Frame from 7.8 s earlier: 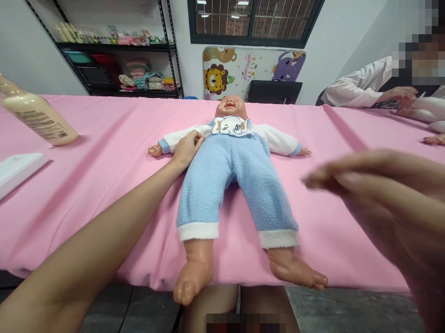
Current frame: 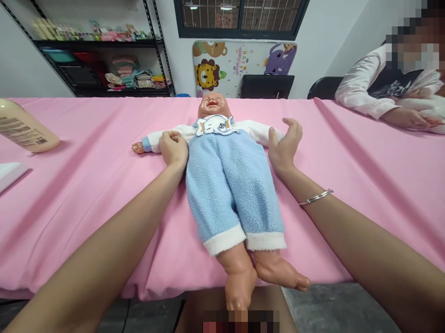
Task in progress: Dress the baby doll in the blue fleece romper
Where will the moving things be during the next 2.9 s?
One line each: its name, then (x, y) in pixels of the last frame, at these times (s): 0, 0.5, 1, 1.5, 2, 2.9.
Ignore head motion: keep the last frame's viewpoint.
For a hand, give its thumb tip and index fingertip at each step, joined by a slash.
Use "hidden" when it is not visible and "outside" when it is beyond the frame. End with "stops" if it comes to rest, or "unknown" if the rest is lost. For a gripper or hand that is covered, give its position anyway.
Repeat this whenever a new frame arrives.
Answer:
blue fleece romper: (229, 182) (230, 183) (223, 176) (224, 173) (222, 172) (225, 178)
left hand: (178, 141)/(177, 135) (190, 129)/(186, 147) (195, 134)/(196, 136) (194, 130)/(194, 136) (188, 127)/(193, 139) unknown
right hand: (272, 131)/(278, 123) (249, 134)/(258, 151) (251, 133)/(258, 140) (256, 141)/(259, 139) (198, 247)/(204, 258) (238, 129)/(249, 137)

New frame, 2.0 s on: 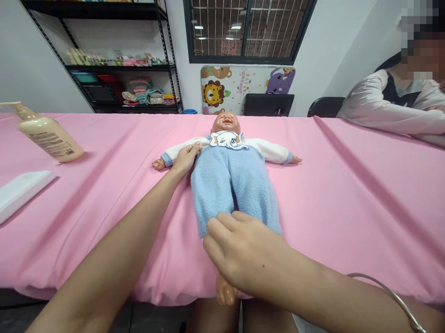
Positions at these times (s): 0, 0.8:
right hand: (211, 253)/(216, 263) (244, 145)/(255, 152)

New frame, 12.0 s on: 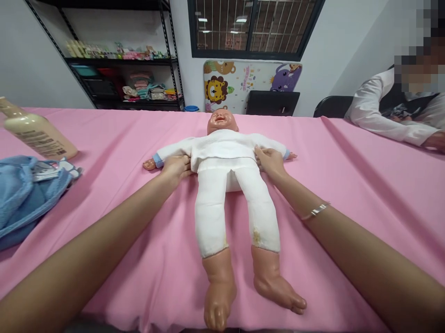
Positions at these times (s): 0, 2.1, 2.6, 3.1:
blue fleece romper: (29, 196) hidden hidden (269, 291)

